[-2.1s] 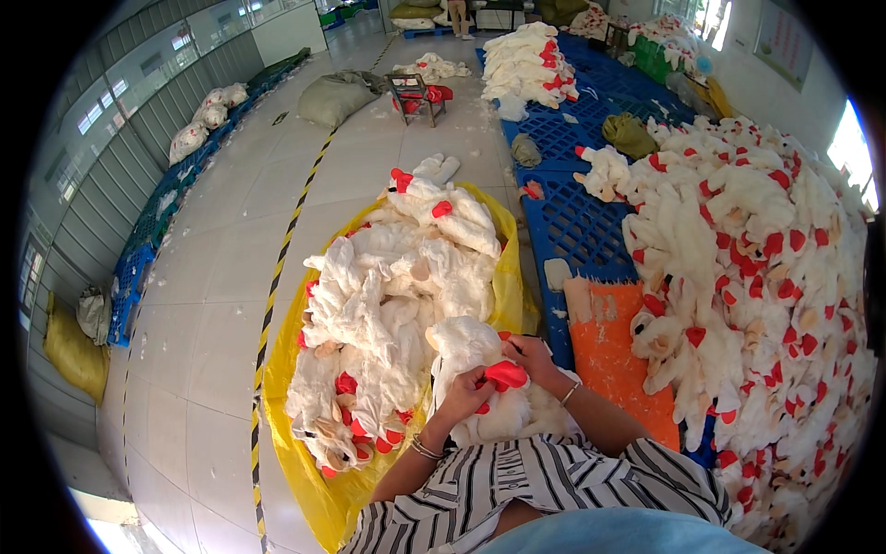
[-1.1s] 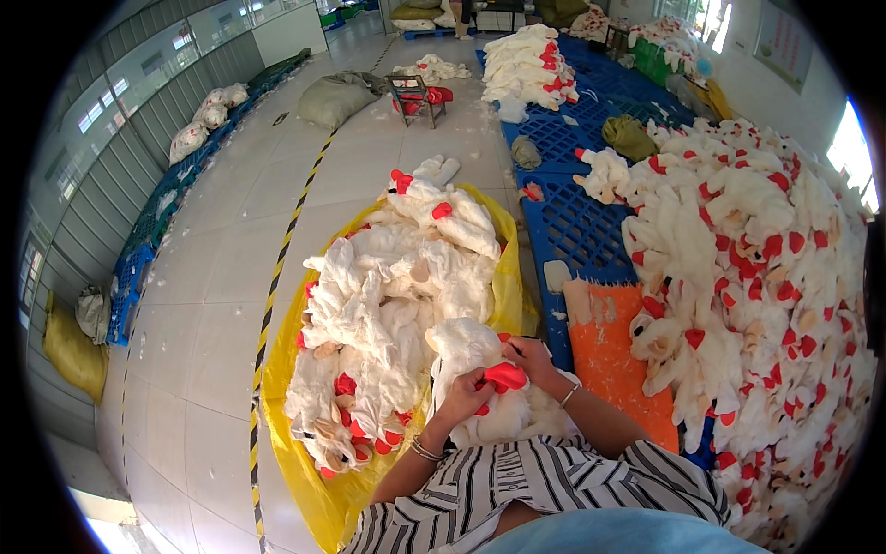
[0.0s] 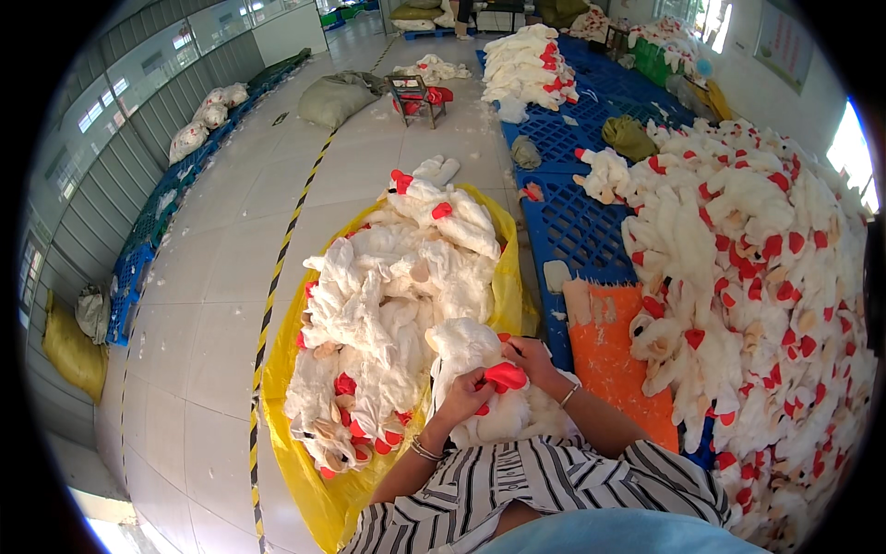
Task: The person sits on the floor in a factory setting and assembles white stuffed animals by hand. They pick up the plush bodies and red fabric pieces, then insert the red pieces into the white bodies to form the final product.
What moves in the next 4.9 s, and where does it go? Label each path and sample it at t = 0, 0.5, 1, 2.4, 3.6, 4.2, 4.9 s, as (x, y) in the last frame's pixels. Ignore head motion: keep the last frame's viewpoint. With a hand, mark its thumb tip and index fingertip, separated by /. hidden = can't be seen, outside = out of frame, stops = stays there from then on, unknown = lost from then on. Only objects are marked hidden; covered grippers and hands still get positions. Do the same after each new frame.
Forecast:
left hand: (494, 384)/(497, 383) (494, 383)/(497, 383) (495, 383)/(498, 382) (493, 383)/(498, 382) (494, 384)/(498, 382) (511, 424)/(509, 420) (511, 414)/(509, 414)
right hand: (504, 348)/(510, 356) (504, 348)/(510, 355) (504, 348)/(510, 355) (504, 348)/(509, 355) (504, 348)/(509, 355) (514, 394)/(504, 380) (523, 405)/(526, 382)

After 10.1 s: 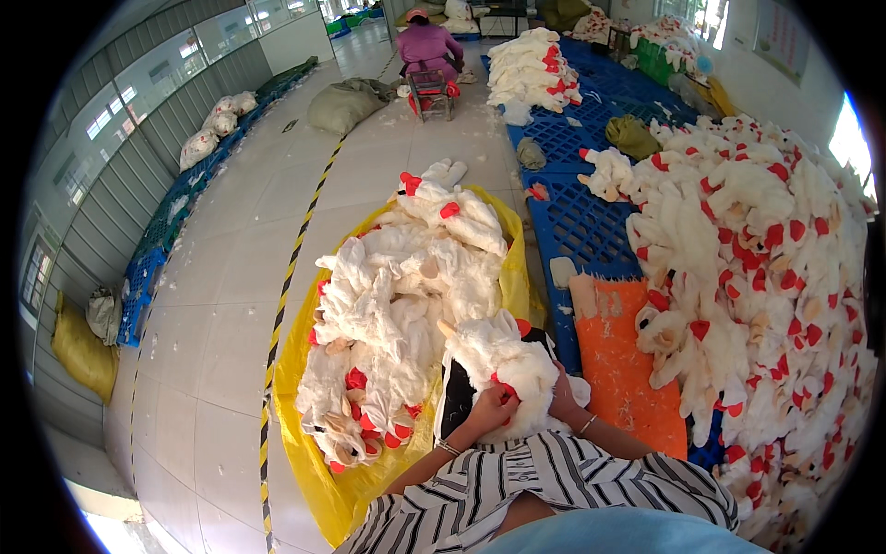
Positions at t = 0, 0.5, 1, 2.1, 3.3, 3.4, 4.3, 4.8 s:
white plush toy skin with red paws: (515, 371) (515, 371) (516, 371) (515, 371) (516, 369) (516, 369) (517, 390) (514, 409)
left hand: (518, 399)/(515, 402) (517, 400)/(515, 401) (517, 399)/(515, 400) (516, 400)/(514, 401) (517, 398)/(515, 401) (517, 398)/(515, 401) (495, 340)/(501, 340) (475, 352)/(481, 345)
right hand: (529, 393)/(532, 371) (529, 395)/(534, 369) (530, 394)/(536, 368) (529, 393)/(535, 368) (529, 393)/(535, 368) (529, 392)/(536, 367) (561, 311)/(544, 286) (522, 347)/(512, 323)

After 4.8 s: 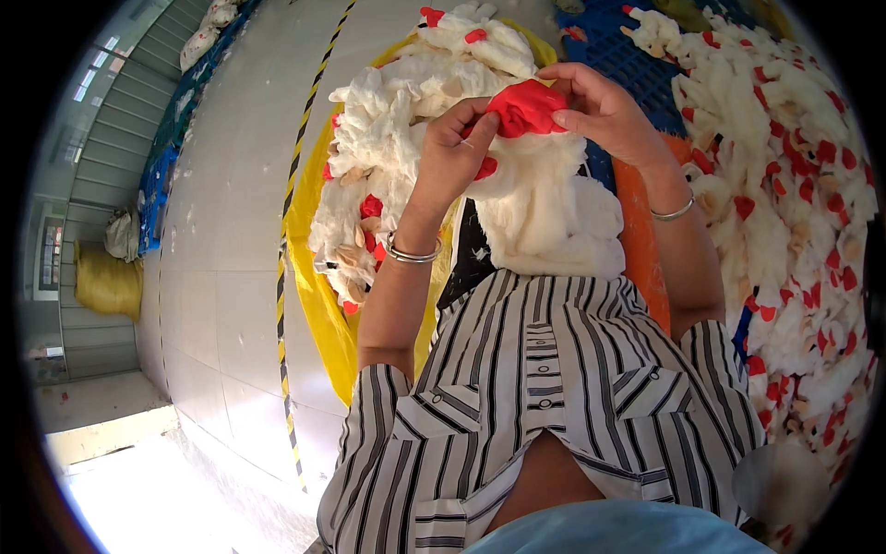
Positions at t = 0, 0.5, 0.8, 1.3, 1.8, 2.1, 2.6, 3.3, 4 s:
white plush toy skin with red paws: (543, 197) (545, 194) (542, 188) (532, 130) (541, 153) (535, 164) (528, 178) (532, 181) (534, 182)
left hand: (494, 116)/(502, 112) (524, 129)/(518, 117) (507, 111)/(516, 103) (279, 103)/(303, 106) (334, 77)/(347, 68) (404, 69)/(422, 64) (431, 53)/(447, 49) (482, 115)/(465, 89) (480, 141)/(487, 129)
right hand: (553, 113)/(541, 88) (544, 112)/(542, 106) (549, 108)/(561, 106) (700, 75)/(700, 62) (674, 72)/(677, 59) (564, 100)/(562, 85) (485, 118)/(494, 103) (493, 117)/(499, 105) (508, 125)/(505, 115)

